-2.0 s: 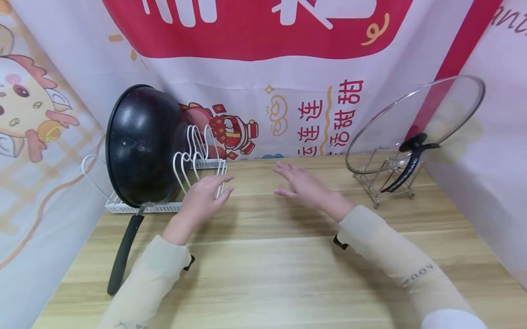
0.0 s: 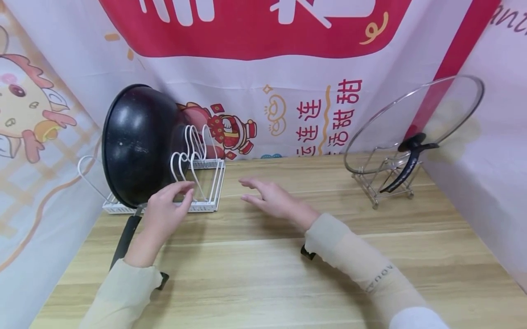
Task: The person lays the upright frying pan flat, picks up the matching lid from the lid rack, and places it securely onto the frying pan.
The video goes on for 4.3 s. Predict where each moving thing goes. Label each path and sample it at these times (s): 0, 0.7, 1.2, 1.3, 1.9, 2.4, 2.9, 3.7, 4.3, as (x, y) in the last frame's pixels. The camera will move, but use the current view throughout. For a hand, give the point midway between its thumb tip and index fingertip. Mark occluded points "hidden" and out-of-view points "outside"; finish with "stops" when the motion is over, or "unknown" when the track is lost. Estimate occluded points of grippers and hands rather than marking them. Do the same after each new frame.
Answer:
left hand: (189, 187) (180, 184) (179, 183) (180, 183) (181, 181) (180, 177) (181, 177) (181, 178) (188, 178)
right hand: (235, 187) (210, 189) (206, 192) (207, 192) (206, 199) (207, 202) (205, 202) (206, 201) (212, 201)

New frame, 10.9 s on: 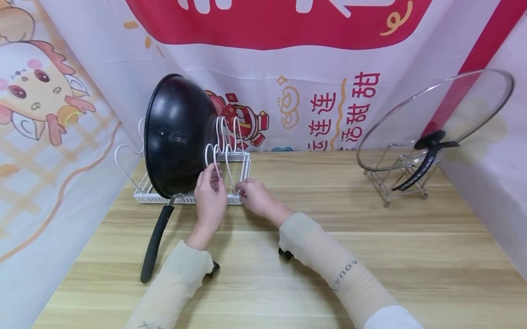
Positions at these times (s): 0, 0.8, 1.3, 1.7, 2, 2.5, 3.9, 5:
left hand: (215, 171) (219, 173) (217, 175) (216, 175) (213, 175) (219, 184) (148, 200) (152, 204)
right hand: (234, 194) (234, 194) (236, 196) (237, 198) (236, 200) (237, 200) (218, 217) (188, 237)

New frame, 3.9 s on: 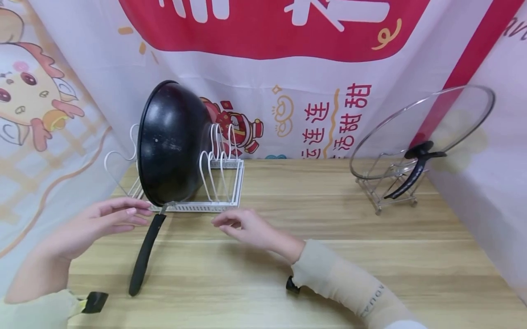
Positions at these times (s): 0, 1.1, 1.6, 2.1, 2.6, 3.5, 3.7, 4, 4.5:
left hand: (140, 209) (143, 212) (149, 215) (153, 220) (155, 222) (157, 224) (158, 224) (158, 228) (156, 228)
right hand: (213, 225) (181, 247) (166, 256) (147, 264) (142, 260) (136, 258) stops

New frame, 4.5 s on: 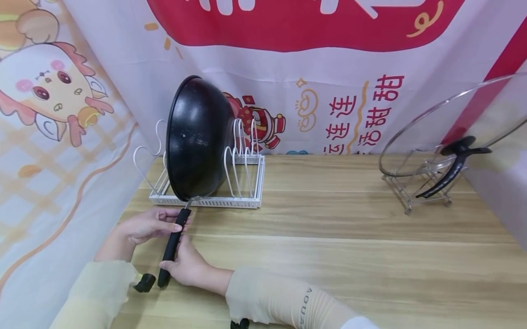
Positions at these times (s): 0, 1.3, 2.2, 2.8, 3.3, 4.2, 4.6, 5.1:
black frying pan: (198, 141) (196, 136) (195, 130) (194, 129) (192, 126) (189, 119) (188, 116) (186, 110)
left hand: (181, 222) (180, 222) (181, 217) (180, 217) (180, 215) (179, 213) stops
right hand: (162, 251) (166, 243) (166, 240) (165, 239) (167, 237) stops

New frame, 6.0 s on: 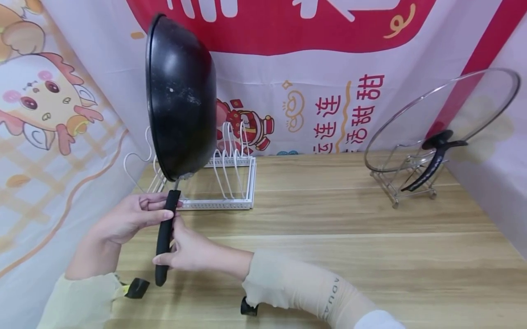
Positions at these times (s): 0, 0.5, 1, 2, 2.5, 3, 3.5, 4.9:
black frying pan: (181, 102) (190, 94) (196, 91) (210, 96) (217, 97) (227, 104) (236, 103) (264, 109)
left hand: (172, 207) (176, 202) (176, 200) (186, 195) (193, 198) (203, 200) (208, 199) (234, 192)
right hand: (158, 233) (163, 227) (162, 230) (168, 233) (171, 235) (175, 233) (178, 231) (197, 230)

